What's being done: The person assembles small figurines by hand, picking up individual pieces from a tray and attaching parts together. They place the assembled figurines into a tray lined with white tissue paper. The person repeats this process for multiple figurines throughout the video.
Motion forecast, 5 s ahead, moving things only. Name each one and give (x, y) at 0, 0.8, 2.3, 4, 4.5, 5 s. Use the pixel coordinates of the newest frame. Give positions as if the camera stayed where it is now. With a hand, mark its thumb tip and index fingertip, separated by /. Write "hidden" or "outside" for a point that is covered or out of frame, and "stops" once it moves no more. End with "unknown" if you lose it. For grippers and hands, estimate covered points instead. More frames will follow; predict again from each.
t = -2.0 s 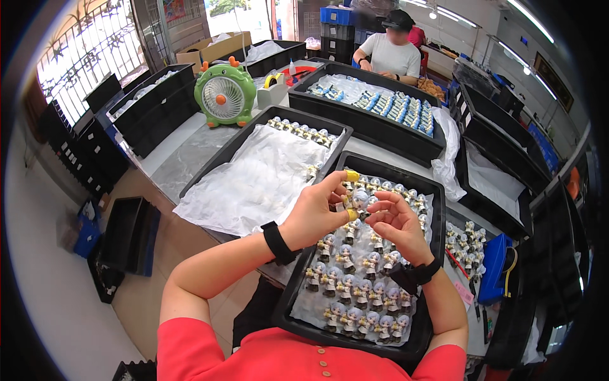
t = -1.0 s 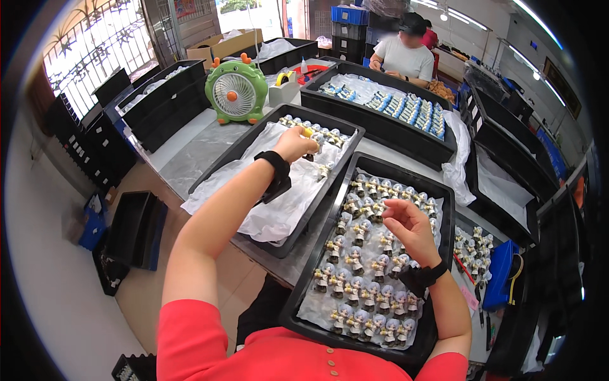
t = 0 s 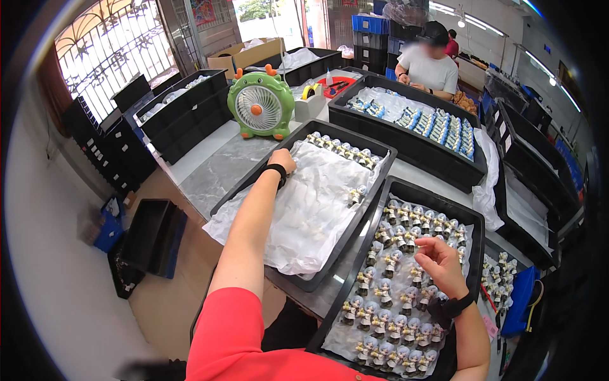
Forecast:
white-haired figurine with gold trumpet: (297, 147) (293, 154) (289, 162) stops
white-haired figurine with gold trumpet: hidden hidden (397, 270) (359, 216) (353, 184) (361, 202)
left hand: (293, 164)/(288, 160) (288, 155)/(291, 150) (394, 287)/(403, 245) (359, 213)/(369, 203) (357, 182)/(350, 172) (368, 203)/(366, 195)
right hand: (419, 257)/(418, 245) (417, 260)/(416, 247) (400, 281)/(414, 244) (352, 320)/(371, 266) (327, 297)/(333, 271) (343, 298)/(335, 276)

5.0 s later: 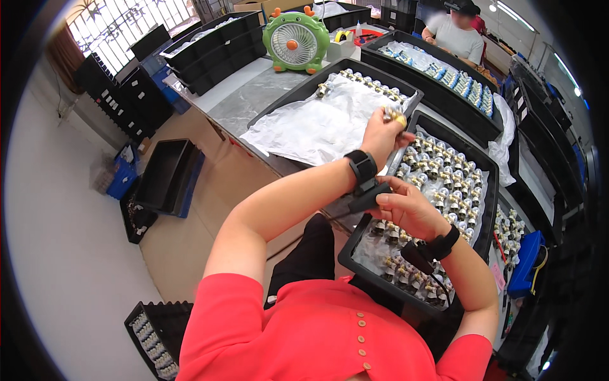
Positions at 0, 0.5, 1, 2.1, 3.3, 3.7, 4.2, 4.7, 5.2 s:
white-haired figurine with gold trumpet: (396, 119) (431, 46) (390, 59) (434, 103) (425, 182) (409, 187) (413, 185) (450, 173) (437, 184)
left hand: (402, 119)/(400, 115) (441, 50)/(432, 42) (396, 57)/(394, 54) (445, 109)/(439, 101) (429, 183)/(439, 171) (410, 189)/(416, 173) (415, 185)/(421, 172) (456, 175)/(459, 161) (438, 189)/(445, 170)
right hand: (381, 196)/(371, 180) (293, 235)/(286, 232) (312, 241)/(306, 244) (402, 200)/(390, 203) (439, 171)/(429, 166) (404, 220)/(423, 166) (410, 210)/(423, 169) (444, 196)/(461, 153) (431, 208)/(443, 168)

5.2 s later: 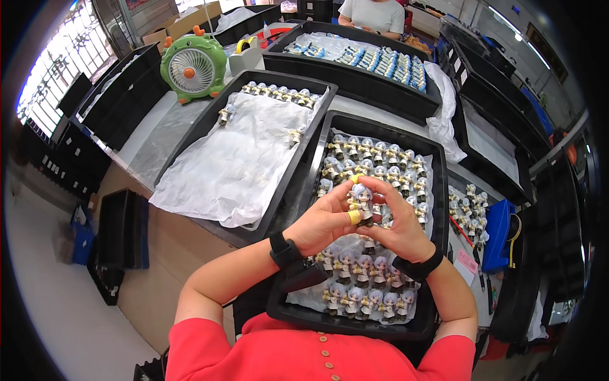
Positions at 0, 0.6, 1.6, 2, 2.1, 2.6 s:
left hand: (362, 211)/(370, 180) (363, 212)/(363, 180) (354, 195)/(365, 176) (352, 193)/(370, 186) (352, 188)/(376, 186) (350, 188)/(374, 183)
right hand: (361, 230)/(365, 181) (363, 228)/(367, 180) (368, 226)/(382, 171) (362, 226)/(373, 178) (360, 231)/(377, 173) (358, 234)/(378, 171)

